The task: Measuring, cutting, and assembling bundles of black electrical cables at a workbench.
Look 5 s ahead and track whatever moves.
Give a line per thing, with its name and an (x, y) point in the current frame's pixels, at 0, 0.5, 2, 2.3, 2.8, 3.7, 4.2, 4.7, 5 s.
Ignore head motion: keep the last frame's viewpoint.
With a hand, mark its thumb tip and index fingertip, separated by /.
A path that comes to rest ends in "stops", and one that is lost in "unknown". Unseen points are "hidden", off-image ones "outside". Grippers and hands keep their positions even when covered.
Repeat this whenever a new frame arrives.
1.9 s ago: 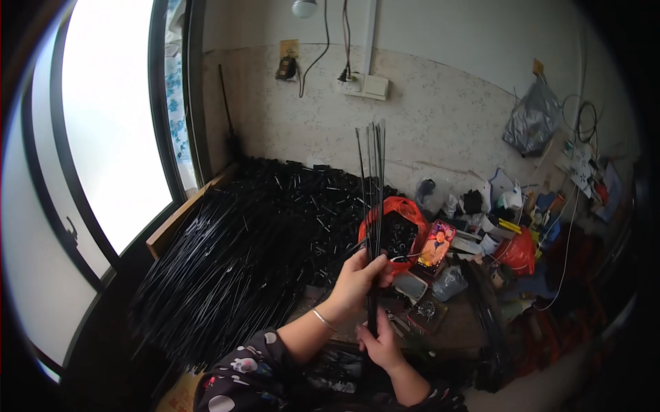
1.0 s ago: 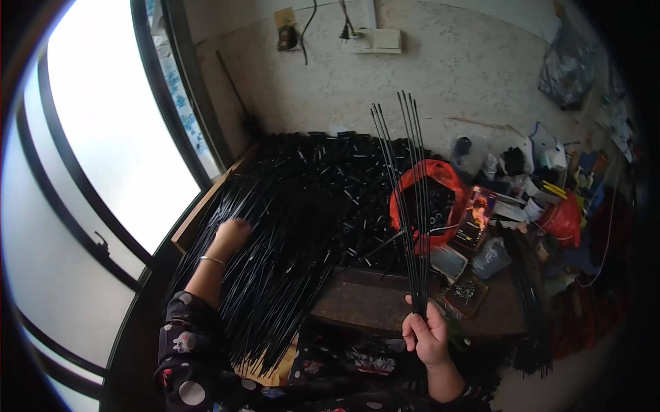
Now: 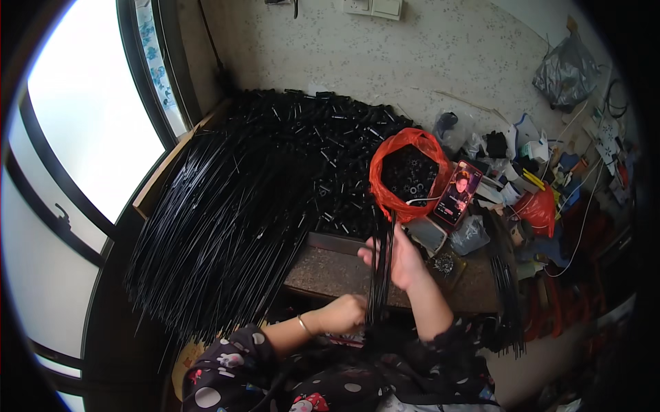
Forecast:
bundle of thin black rods: (379, 283) (363, 277) (360, 274) (362, 271) (362, 257) (364, 257) stops
thin metal wire: hidden hidden hidden hidden hidden (397, 283) (402, 274) (407, 265) (400, 278)
left hand: (365, 327)/(377, 317) (353, 316)/(380, 297) (367, 313)/(375, 302) (369, 310)/(375, 300) (384, 307)/(395, 298) (387, 291)/(392, 282) (387, 293)/(392, 285) (389, 285)/(395, 276) (393, 289)/(398, 278)
right hand: (397, 226)/(376, 237) (418, 261)/(389, 268) (369, 306)/(367, 290) (370, 299)/(369, 285) (403, 241)/(397, 225) (413, 293)/(407, 281) (434, 252)/(435, 249) (422, 263)/(417, 254) (416, 290)/(411, 276)

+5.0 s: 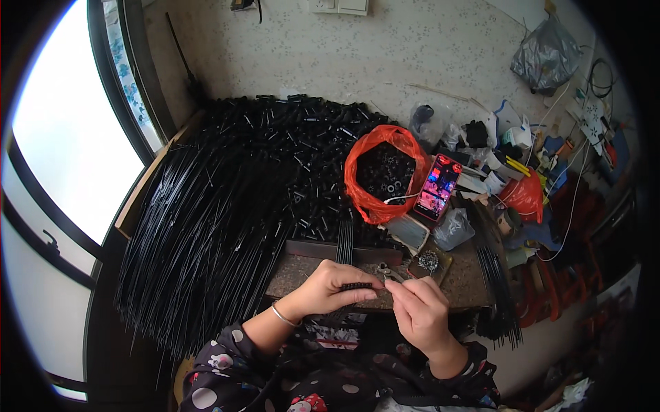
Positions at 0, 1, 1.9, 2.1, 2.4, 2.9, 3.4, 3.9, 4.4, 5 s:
bundle of thin black rods: (344, 263) (344, 290) (330, 306) (330, 306) (331, 306) (331, 305) stops
left hand: (374, 297)/(378, 285) (353, 314)/(357, 275) (336, 339)/(341, 296) unknown
right hand: (399, 296)/(391, 283) (374, 319)/(360, 308) (374, 248)/(367, 244) (370, 255)/(363, 250) (372, 256)/(366, 252) (370, 256)/(364, 252) (370, 255)/(360, 250) (364, 253)/(355, 250) (377, 255)/(374, 252) (361, 248)/(356, 244)

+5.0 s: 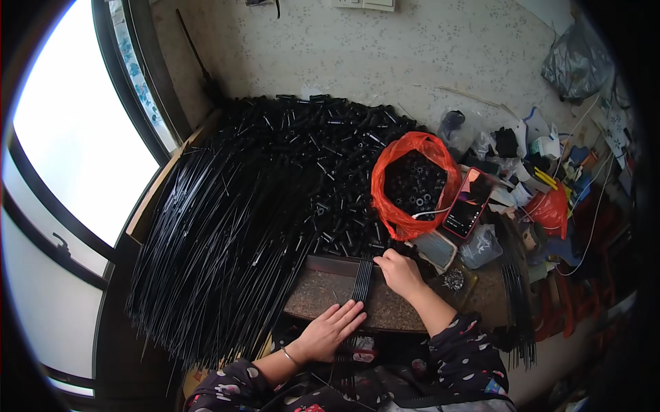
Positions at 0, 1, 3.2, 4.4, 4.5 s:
bundle of thin black rods: (353, 319) (352, 327) (364, 328) (374, 352) (375, 349)
left hand: (345, 344)/(363, 312) (342, 348)/(362, 321) (376, 321)/(376, 321) (332, 187)/(329, 175) (334, 182)/(331, 169)
right hand: (382, 263)/(377, 259) (392, 269)/(386, 265) (395, 380)/(394, 352) (385, 315)/(377, 312) (386, 314)/(379, 312)

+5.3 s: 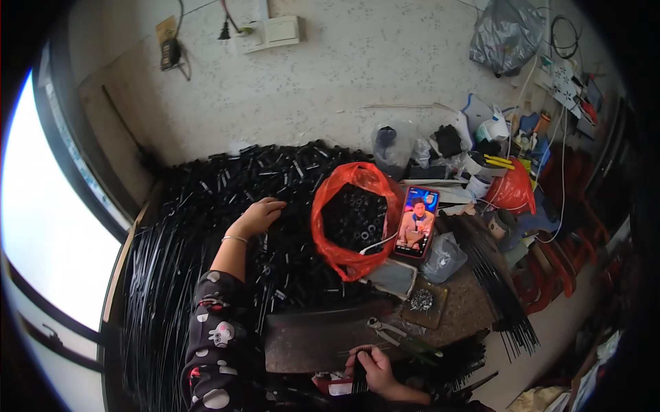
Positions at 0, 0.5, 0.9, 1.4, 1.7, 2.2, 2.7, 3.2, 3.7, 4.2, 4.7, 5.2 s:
bundle of thin black rods: (360, 383) (352, 401) (356, 391) (361, 404) (360, 411) outside outside stops
long black plastic sleeve: hidden hidden hidden (297, 314) (301, 355) (294, 361) (309, 372) (306, 372) (303, 374) (308, 385) stops
short black plastic hub: hidden hidden hidden hidden hidden (311, 361) (337, 370) (334, 373) stops
left hand: (279, 212)/(284, 202) (297, 258)/(292, 244) (303, 288)/(309, 283) (308, 317)/(297, 307) (316, 352)/(311, 352) (317, 363)/(316, 359) (331, 379)/(332, 370) (330, 381)/(328, 372) (330, 381)/(329, 368) (336, 385)/(333, 370) (333, 384)/(329, 374) (329, 389)/(328, 382)
right hand: (362, 353)/(354, 351) (355, 367)/(348, 367) (359, 355)/(354, 353) (362, 364)/(358, 360) (359, 370)/(356, 367) (355, 373)/(353, 369) unknown

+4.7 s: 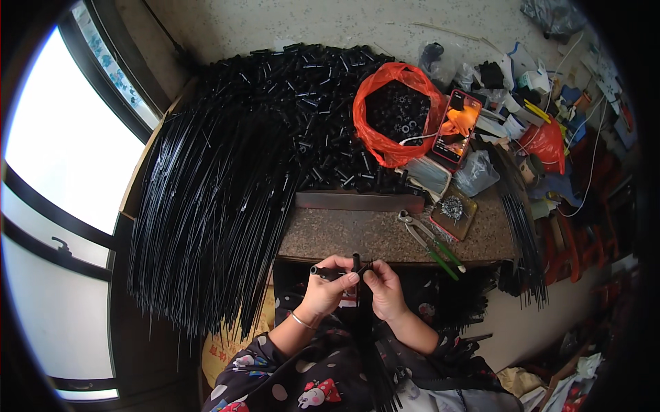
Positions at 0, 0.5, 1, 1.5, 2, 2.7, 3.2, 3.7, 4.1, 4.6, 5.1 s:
bundle of thin black rods: (368, 330) (367, 330) (367, 332) (373, 335) (370, 339) (371, 333) (366, 330) (362, 325) (368, 324) (365, 321) (381, 287)
long black plastic sleeve: (325, 272) (326, 271) (323, 269) (361, 249) (357, 251) (357, 253) (377, 270) (382, 265) (373, 272) (387, 255) (398, 240)
short black plastic hub: (357, 264) (356, 266) (357, 277) hidden hidden hidden hidden hidden hidden hidden hidden
left hand: (355, 277)/(353, 265) (350, 282)/(351, 274) (347, 286)/(345, 279) (375, 254)/(389, 238) (358, 265)/(364, 245) (363, 265)/(351, 259) (374, 307)/(372, 267) (370, 291)/(368, 274) (361, 293)/(357, 290) (358, 316)/(356, 306) (361, 298)/(368, 232)
right hand: (369, 272)/(367, 271) (362, 282)/(351, 280) (365, 286)/(353, 286) (367, 282)/(362, 281) (363, 282)/(362, 286) (365, 282)/(360, 280) (379, 288)/(371, 272) (384, 291)/(374, 278) (380, 293)/(366, 281) (373, 319)/(358, 308) (384, 269)/(387, 260)

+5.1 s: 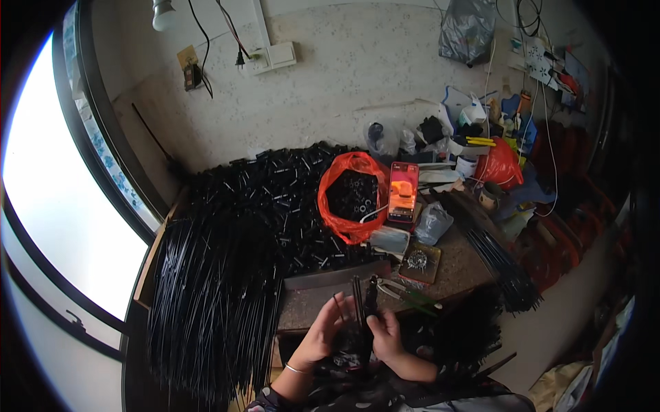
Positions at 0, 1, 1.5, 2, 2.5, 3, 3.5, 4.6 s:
bundle of thin black rods: (363, 335) (337, 343) (342, 337) (335, 334) (308, 336) (304, 311) (292, 310) (283, 319)
green-handled pincers: (405, 295) (405, 295) (405, 295) (405, 295) (405, 295) (379, 297) (368, 315) (363, 347)
long black plastic sleeve: (371, 297) (337, 311) (336, 311) (333, 320) (308, 324) (302, 300) (289, 298) (282, 300)
left hand: (341, 342)/(342, 295) (339, 329)/(337, 316) (354, 343)/(345, 313) (353, 333)/(350, 326) (339, 340)/(327, 333) (345, 336)/(307, 267) (336, 327)/(287, 269) (315, 353)/(309, 292)
right hand: (365, 322)/(365, 314) (342, 330)/(352, 327) (343, 332)/(354, 321) (345, 329)/(357, 316) (380, 326)/(383, 316) (397, 333)/(396, 325) (404, 340)/(405, 329) (375, 370)/(371, 358)

